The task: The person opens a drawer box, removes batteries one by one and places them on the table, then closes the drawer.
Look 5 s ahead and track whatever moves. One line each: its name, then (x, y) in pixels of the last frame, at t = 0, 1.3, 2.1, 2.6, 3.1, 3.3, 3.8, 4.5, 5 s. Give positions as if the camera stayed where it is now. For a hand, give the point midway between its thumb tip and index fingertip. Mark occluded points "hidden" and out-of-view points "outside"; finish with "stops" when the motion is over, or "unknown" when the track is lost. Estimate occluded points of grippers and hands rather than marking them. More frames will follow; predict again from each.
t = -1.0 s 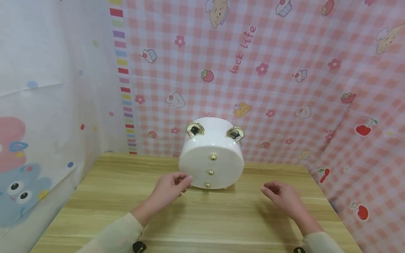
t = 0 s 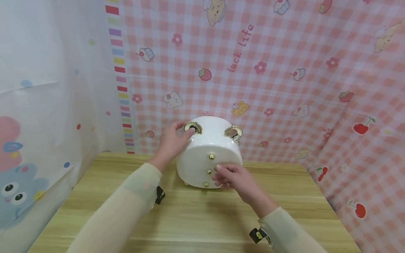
white top drawer with gold knob: (211, 154) (211, 154) (211, 154) (212, 155) (211, 157) (212, 158) (212, 160) stops
right hand: (214, 167) (209, 156) (210, 157) (210, 159) (210, 162) (210, 163) (210, 165) (211, 167) (211, 168)

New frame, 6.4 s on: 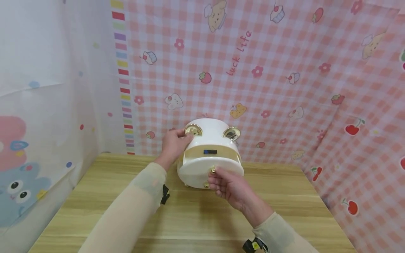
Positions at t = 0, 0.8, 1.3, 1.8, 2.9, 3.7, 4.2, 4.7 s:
white top drawer with gold knob: (211, 165) (211, 169) (212, 171) (212, 172) stops
right hand: (211, 170) (209, 174) (210, 177) (210, 178) (213, 182) (215, 165) (215, 167) (216, 169)

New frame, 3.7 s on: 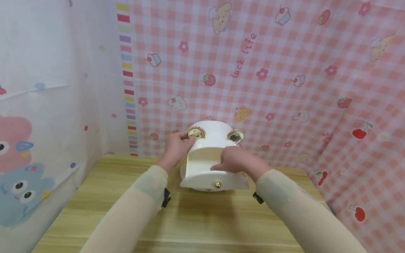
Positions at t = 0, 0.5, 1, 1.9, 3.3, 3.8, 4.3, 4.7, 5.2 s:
blue and black battery: hidden hidden hidden hidden hidden (223, 167) (222, 166) (224, 165) (265, 156)
right hand: (218, 168) (218, 170) (219, 172) (225, 167) (225, 165) (221, 171) (218, 170) (221, 166) (258, 155)

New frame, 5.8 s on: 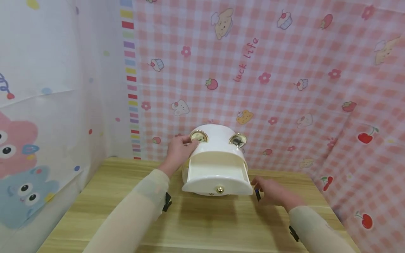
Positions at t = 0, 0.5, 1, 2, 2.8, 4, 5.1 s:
blue and black battery: (258, 194) (256, 199) (256, 200) stops
right hand: (252, 192) (250, 194) (251, 197) (250, 200) (252, 184) (220, 178) (202, 181)

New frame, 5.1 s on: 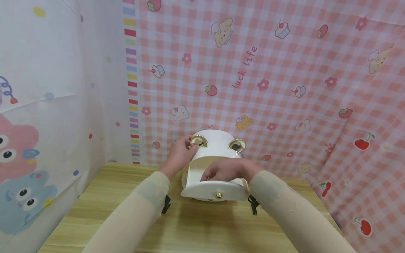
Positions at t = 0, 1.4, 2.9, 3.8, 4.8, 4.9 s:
gold and black battery: hidden hidden hidden (230, 181) (233, 175) (236, 172)
right hand: (202, 186) (229, 186) (226, 181) (226, 183) (230, 176) (233, 172)

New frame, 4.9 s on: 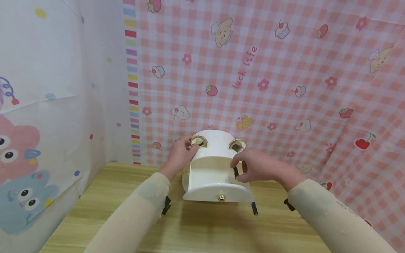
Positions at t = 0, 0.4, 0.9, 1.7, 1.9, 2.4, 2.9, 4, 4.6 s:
gold and black battery: (236, 172) (272, 174) (266, 204) (259, 208) (258, 208) (258, 209) (258, 208) (259, 212) hidden
right hand: (234, 172) (264, 170) (260, 200) (254, 202) (253, 202) (253, 203) (253, 204) (249, 198) (236, 212)

